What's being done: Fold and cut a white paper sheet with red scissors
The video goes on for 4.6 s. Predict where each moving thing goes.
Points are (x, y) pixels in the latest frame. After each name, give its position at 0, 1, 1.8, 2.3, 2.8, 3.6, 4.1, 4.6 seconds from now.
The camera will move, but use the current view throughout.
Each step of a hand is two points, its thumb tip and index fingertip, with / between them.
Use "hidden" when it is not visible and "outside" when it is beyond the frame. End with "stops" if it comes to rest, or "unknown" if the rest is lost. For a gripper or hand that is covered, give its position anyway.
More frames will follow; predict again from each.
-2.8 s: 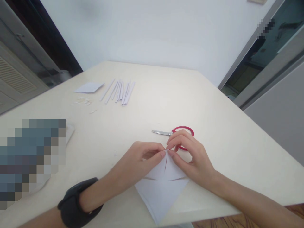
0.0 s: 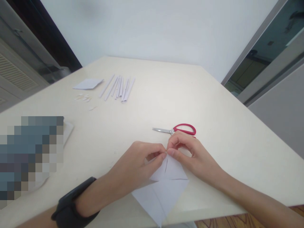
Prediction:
white paper square with diagonal slits: (162, 181) (163, 168) (163, 152) (165, 169) (168, 177) (166, 176) (167, 178) (168, 176)
left hand: (165, 154)/(162, 168) (162, 144)/(164, 152) (159, 138)/(157, 137) (167, 150)/(171, 154) (166, 150)/(168, 161) (165, 148)/(163, 162) (167, 148)/(169, 161) (166, 149)/(173, 155)
right hand: (168, 150)/(170, 155) (172, 145)/(171, 139) (179, 135)/(181, 140) (170, 147)/(171, 150) (171, 150)/(170, 151) (171, 150)/(169, 151) (173, 150)/(169, 153) (174, 149)/(168, 150)

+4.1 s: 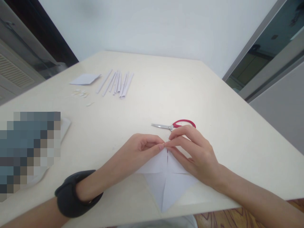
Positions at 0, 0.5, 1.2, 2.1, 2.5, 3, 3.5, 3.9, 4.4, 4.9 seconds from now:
white paper square with diagonal slits: (166, 174) (167, 171) (165, 172) (161, 140) (163, 151) (164, 155) (165, 165) (164, 167) (164, 168) (164, 171)
left hand: (166, 143)/(169, 156) (165, 144)/(173, 151) (168, 148)/(167, 159) (150, 124)/(155, 126) (162, 135)/(162, 135) (162, 138)/(159, 140) (165, 145)/(167, 148) (162, 142)/(163, 146) (164, 143)/(164, 147) (168, 146)/(165, 151)
right hand: (172, 146)/(168, 148) (173, 145)/(167, 146) (170, 147)/(170, 150) (176, 135)/(175, 136) (174, 139)/(175, 142) (177, 134)/(176, 135) (172, 145)/(169, 145) (173, 145)/(170, 138) (173, 145)/(170, 144) (174, 146)/(168, 150)

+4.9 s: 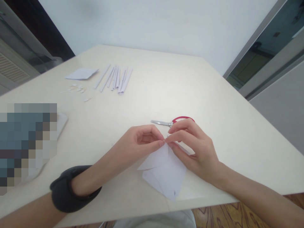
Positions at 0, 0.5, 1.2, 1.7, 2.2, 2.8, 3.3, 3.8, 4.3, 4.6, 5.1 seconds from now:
white paper square with diagonal slits: (163, 167) (162, 167) (165, 167) (165, 167) (167, 170) (165, 168) (163, 138) (169, 156) (167, 164) (168, 167) (167, 169)
left hand: (167, 142)/(165, 147) (165, 139)/(163, 144) (164, 143)/(165, 149) (165, 144)/(165, 150) (167, 147)/(164, 154) (166, 143)/(163, 150) (156, 127)/(158, 123) (166, 143)/(169, 140) (166, 142)/(171, 145) (166, 141)/(167, 151) (166, 144)/(167, 156)
right hand: (174, 143)/(167, 146) (176, 140)/(165, 143) (168, 143)/(170, 145) (167, 142)/(167, 143) (169, 142)/(172, 148) (171, 136)/(170, 139) (177, 131)/(172, 133) (171, 138)/(167, 132) (171, 138)/(170, 140) (171, 141)/(169, 144) (172, 144)/(168, 148)

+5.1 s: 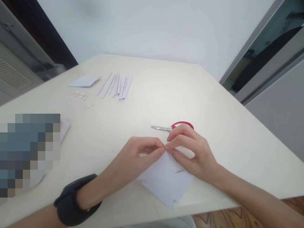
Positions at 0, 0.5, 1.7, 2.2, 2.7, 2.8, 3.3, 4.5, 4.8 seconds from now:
white paper square with diagonal slits: (167, 174) (163, 176) (166, 174) (163, 164) (161, 157) (162, 156) (160, 154) (164, 173) (164, 173)
left hand: (165, 149)/(166, 161) (164, 147)/(165, 158) (167, 151)/(166, 162) (161, 145)/(159, 152) (160, 134)/(159, 142) (159, 135)/(158, 143) (156, 133)/(157, 139) (163, 150)/(166, 157) (167, 150)/(163, 161)
right hand: (171, 149)/(168, 154) (177, 148)/(165, 149) (166, 149)/(170, 152) (171, 140)/(170, 136) (170, 139)/(173, 146) (172, 135)/(176, 146) (174, 136)/(177, 147) (169, 147)/(169, 151) (165, 150)/(168, 151)

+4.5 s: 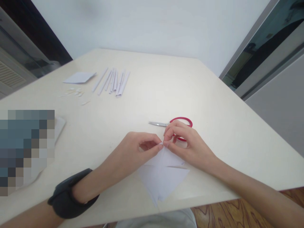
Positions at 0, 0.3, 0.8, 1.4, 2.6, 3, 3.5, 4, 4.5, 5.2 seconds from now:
white paper square with diagonal slits: (161, 168) (162, 168) (162, 170) (160, 169) (155, 170) (157, 167) (158, 168) (157, 165) (156, 167) (156, 178)
left hand: (161, 145)/(163, 153) (165, 145)/(161, 156) (163, 148)/(161, 158) (161, 145)/(160, 155) (163, 142)/(161, 147) (161, 148)/(158, 155) (162, 147)/(158, 155) (160, 144)/(157, 152) (164, 142)/(162, 146) (163, 145)/(160, 150)

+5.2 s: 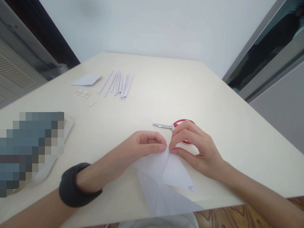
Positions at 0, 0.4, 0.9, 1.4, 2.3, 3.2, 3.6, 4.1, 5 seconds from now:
white paper square with diagonal slits: (162, 179) (161, 185) (161, 185) (166, 179) (165, 177) (160, 174) stops
left hand: (168, 147)/(165, 152) (171, 151)/(168, 155) (169, 148)/(169, 152) (167, 150)/(169, 153) (165, 150)/(169, 153) (166, 150)/(170, 148) (165, 149)/(167, 148) (163, 149)/(168, 150) (165, 148)/(166, 151)

